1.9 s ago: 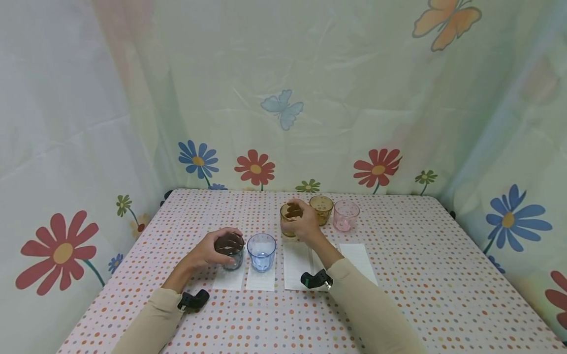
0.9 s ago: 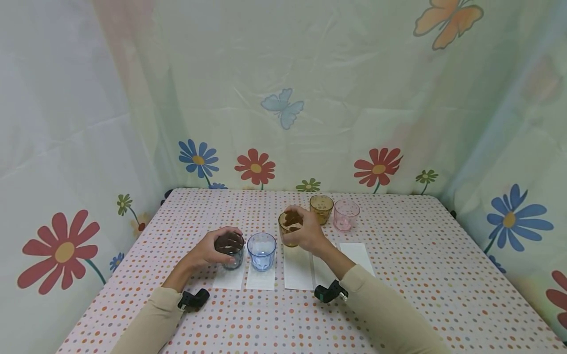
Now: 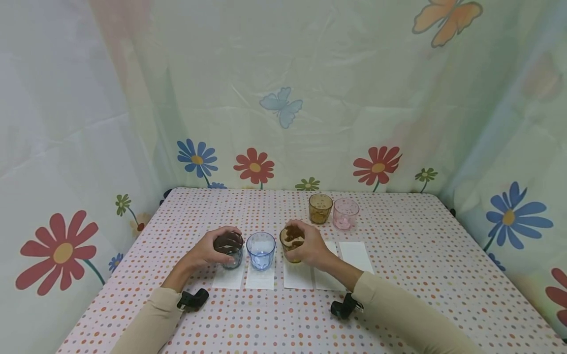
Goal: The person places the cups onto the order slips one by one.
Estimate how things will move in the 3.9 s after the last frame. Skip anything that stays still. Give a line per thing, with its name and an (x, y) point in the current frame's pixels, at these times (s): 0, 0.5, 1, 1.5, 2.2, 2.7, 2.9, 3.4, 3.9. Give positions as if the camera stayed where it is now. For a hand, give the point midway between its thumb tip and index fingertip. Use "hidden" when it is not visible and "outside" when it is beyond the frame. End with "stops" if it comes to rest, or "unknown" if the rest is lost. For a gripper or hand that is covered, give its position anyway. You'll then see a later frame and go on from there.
right hand: (298, 242) (299, 247) (301, 248) (300, 248) (303, 234) (309, 219) (312, 214) (320, 204) (323, 201)

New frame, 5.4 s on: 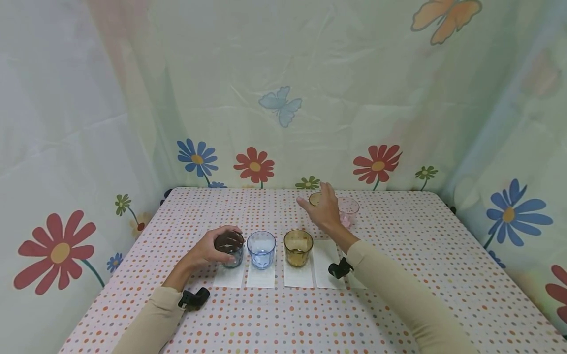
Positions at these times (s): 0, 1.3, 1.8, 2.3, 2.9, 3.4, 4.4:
right hand: (322, 190) (321, 197) stops

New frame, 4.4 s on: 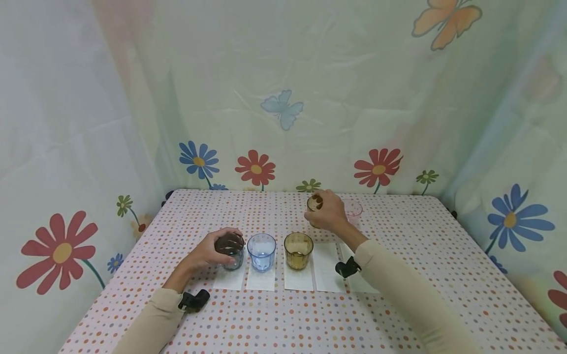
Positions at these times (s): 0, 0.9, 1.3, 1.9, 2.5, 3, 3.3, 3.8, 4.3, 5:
amber glass cup: (318, 210) (322, 221) (322, 226) (327, 238) (329, 246) (327, 250) stops
right hand: (322, 204) (325, 214) (326, 221) (331, 232) (332, 240) (330, 246) (330, 247) (328, 248) (328, 248) (328, 241)

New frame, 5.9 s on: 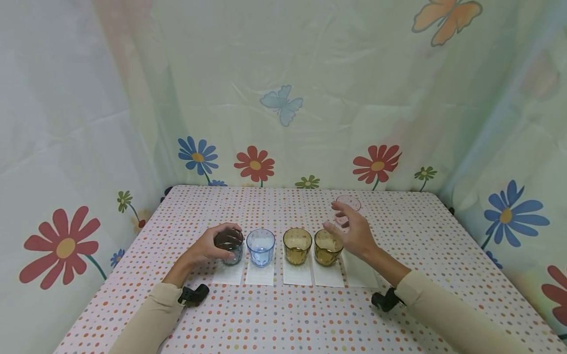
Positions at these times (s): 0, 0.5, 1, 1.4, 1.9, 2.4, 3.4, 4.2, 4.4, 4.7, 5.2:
right hand: (340, 214) (348, 206) (352, 201) (354, 198) (356, 194) (358, 193) (355, 197) (351, 202) stops

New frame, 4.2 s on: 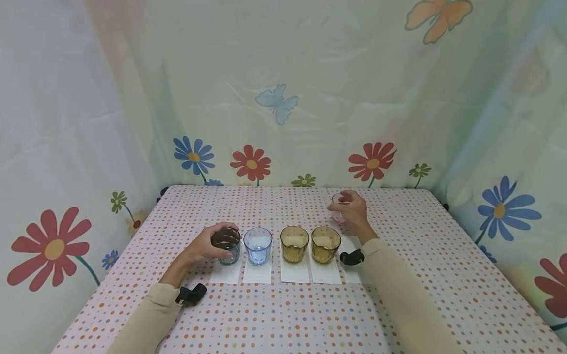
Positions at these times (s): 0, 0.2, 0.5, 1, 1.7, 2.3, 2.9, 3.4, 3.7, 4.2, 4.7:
pink glass cup: (343, 207) (342, 208) (342, 208) (343, 207) (349, 202) (349, 204) (351, 210) (354, 223) (354, 233) (355, 241) (356, 243)
right hand: (347, 200) (348, 200) (348, 200) (348, 199) (355, 193) (354, 195) (356, 203) (358, 216) (357, 226) (359, 236) (359, 237)

